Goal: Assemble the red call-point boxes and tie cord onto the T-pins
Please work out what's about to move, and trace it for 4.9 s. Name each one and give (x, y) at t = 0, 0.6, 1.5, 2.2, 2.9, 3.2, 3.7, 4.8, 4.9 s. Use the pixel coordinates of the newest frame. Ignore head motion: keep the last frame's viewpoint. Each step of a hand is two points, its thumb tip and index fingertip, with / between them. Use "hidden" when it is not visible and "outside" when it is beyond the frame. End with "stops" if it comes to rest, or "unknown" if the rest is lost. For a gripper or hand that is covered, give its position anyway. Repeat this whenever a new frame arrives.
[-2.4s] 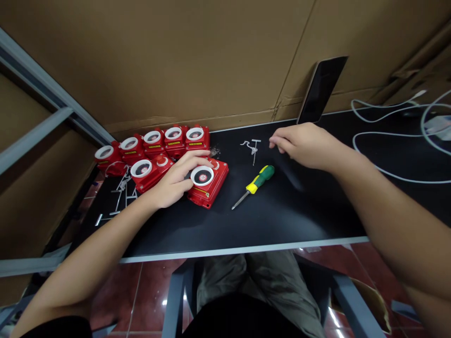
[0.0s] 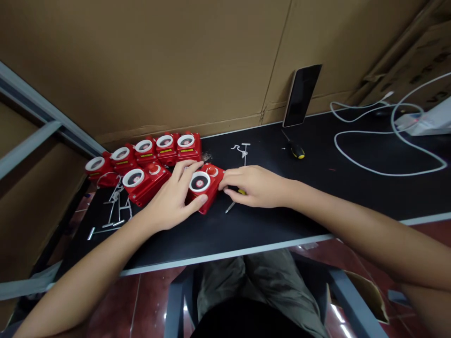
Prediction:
red call-point box: (206, 186) (210, 194) (199, 183) (193, 185) (201, 182) (191, 179) stops
green and yellow screwdriver: (240, 193) (252, 190) (285, 195) stops
short white cord: (240, 150) (240, 150) (240, 150) (242, 147) (249, 153) (246, 181) (239, 197) (229, 192) (230, 192)
left hand: (206, 195)/(203, 166) (205, 203)/(202, 190) (205, 195)/(196, 171) (197, 196)/(202, 170) (212, 185)/(217, 172) (232, 196)/(224, 175) (242, 203)/(230, 199) (240, 195)/(230, 198) (241, 195)/(230, 198)
right hand: (225, 193)/(219, 194) (238, 190)/(227, 191) (320, 117)/(308, 124) (254, 155)/(239, 147) (243, 157)/(245, 158) (234, 184)/(236, 181) (238, 204)/(242, 203) (236, 199)/(242, 200) (237, 198)/(243, 200)

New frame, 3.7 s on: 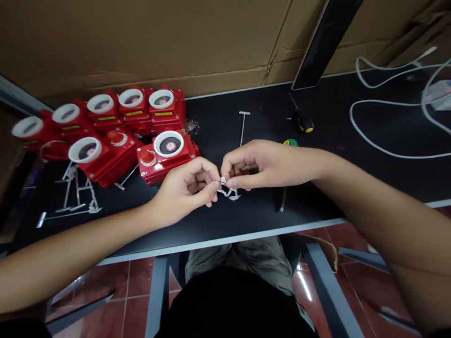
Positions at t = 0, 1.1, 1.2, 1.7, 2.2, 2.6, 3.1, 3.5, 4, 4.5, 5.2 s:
short white cord: (228, 190) (215, 183) (217, 183) (219, 186) (224, 179) (226, 166) (249, 151) (253, 148) (251, 135) (237, 156) (227, 176)
left hand: (231, 190)/(216, 184) (229, 181)/(215, 183) (230, 181)/(216, 183) (226, 186)/(217, 187) (209, 190)/(199, 193) (209, 184)/(192, 202) (226, 194)/(209, 209) (218, 197)/(205, 206) (218, 189)/(208, 187) (212, 196)/(222, 194) (222, 192)/(226, 189)
right hand: (225, 192)/(230, 190) (223, 185)/(231, 186) (225, 184)/(233, 186) (223, 190)/(231, 191) (238, 186)/(249, 185) (250, 146)/(270, 155) (274, 113)/(293, 120) (279, 103)/(296, 113) (282, 78)/(291, 95) (244, 127)/(262, 139) (220, 192)/(228, 200)

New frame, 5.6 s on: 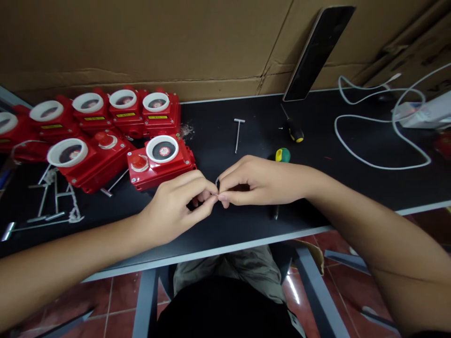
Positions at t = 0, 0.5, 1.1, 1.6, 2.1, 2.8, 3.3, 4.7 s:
short white cord: (218, 195) (224, 186) (222, 191) (225, 198) (226, 198) (223, 200) (211, 197) (213, 186)
small silver screw: (280, 129) (280, 129) (280, 129) (280, 129) (280, 129) (256, 160) (234, 188) (206, 187)
left hand: (214, 195)/(217, 202) (212, 196)/(212, 206) (203, 199)/(201, 217) (212, 196)/(220, 204) (214, 197)/(220, 203) (218, 206)/(227, 201) (210, 195)/(219, 192) (215, 192)/(205, 193)
right hand: (218, 202)/(228, 212) (248, 145)/(233, 147) (278, 126)/(273, 131) (280, 122)/(272, 124) (297, 118)/(286, 122) (272, 137)/(268, 140) (236, 191)/(239, 193) (211, 213)/(222, 196)

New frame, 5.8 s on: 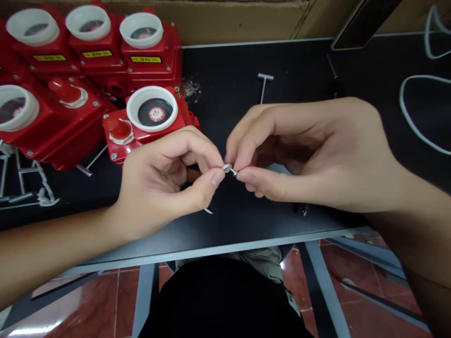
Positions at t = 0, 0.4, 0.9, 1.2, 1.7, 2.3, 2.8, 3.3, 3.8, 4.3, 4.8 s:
short white cord: (225, 169) (226, 167) (223, 173) (222, 174) (222, 170) (225, 165) (227, 183) (228, 178) (230, 185) (232, 189) (236, 190)
small silver screw: (234, 173) (233, 169) (228, 178) (228, 178) (227, 173) (228, 166) (233, 184) (231, 178) (233, 185) hidden hidden
left hand: (230, 180)/(222, 179) (230, 180)/(223, 177) (233, 184)/(220, 180) (224, 180)/(217, 182) (226, 178)/(219, 176) (233, 187)/(220, 176) (232, 194)/(227, 187) (233, 192)/(228, 183) (231, 196)/(231, 197) (238, 206)/(239, 202) (241, 208)/(251, 205)
right hand: (224, 207)/(243, 183) (225, 211)/(251, 184) (222, 203)/(245, 188) (216, 213)/(245, 188) (217, 206)/(237, 180) (230, 178)/(241, 178) (235, 182)/(260, 193) (240, 180)/(238, 184) (237, 186)/(242, 188) (240, 192)/(246, 200) (247, 182)/(249, 202)

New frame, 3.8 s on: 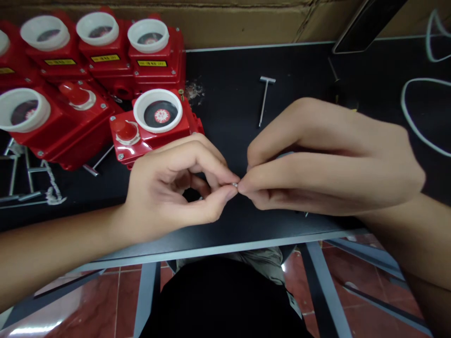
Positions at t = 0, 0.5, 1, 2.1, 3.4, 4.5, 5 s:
green and yellow screwdriver: hidden hidden hidden hidden hidden (318, 166) (310, 155)
small silver screw: (236, 185) hidden hidden hidden (242, 187) (238, 177) (230, 164)
left hand: (235, 196)/(235, 197) (241, 206)/(242, 202) (244, 208)/(253, 205) (243, 208)/(247, 203) (242, 196)/(236, 189) (243, 188)/(232, 187) (236, 169)/(223, 174)
right hand: (240, 186)/(245, 188) (243, 192)/(249, 200) (250, 183)/(251, 201) (253, 179)/(248, 199) (242, 182)/(245, 190) (311, 146)/(311, 143) (316, 118)/(300, 138)

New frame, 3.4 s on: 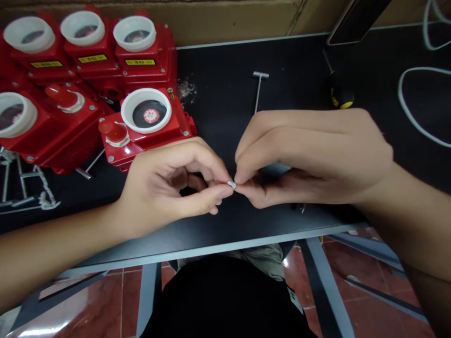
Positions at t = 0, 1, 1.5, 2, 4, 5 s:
green and yellow screwdriver: hidden (313, 162) (305, 150) (320, 121) (297, 122) (293, 112)
short white cord: (230, 184) (227, 188) (223, 185) (224, 178) (206, 171) (204, 161)
small silver screw: (234, 186) (229, 176) (219, 163) (218, 157) (202, 149) (195, 144)
left hand: (235, 195)/(229, 188) (235, 187)/(223, 186) (225, 168)/(213, 173) (227, 162)/(213, 164) (210, 147)/(188, 158) (209, 136)/(186, 154)
right hand: (234, 181)/(238, 189) (304, 141)/(306, 139) (309, 113)/(294, 133) (355, 132)/(309, 108) (321, 127)/(299, 123) (321, 109)/(293, 115)

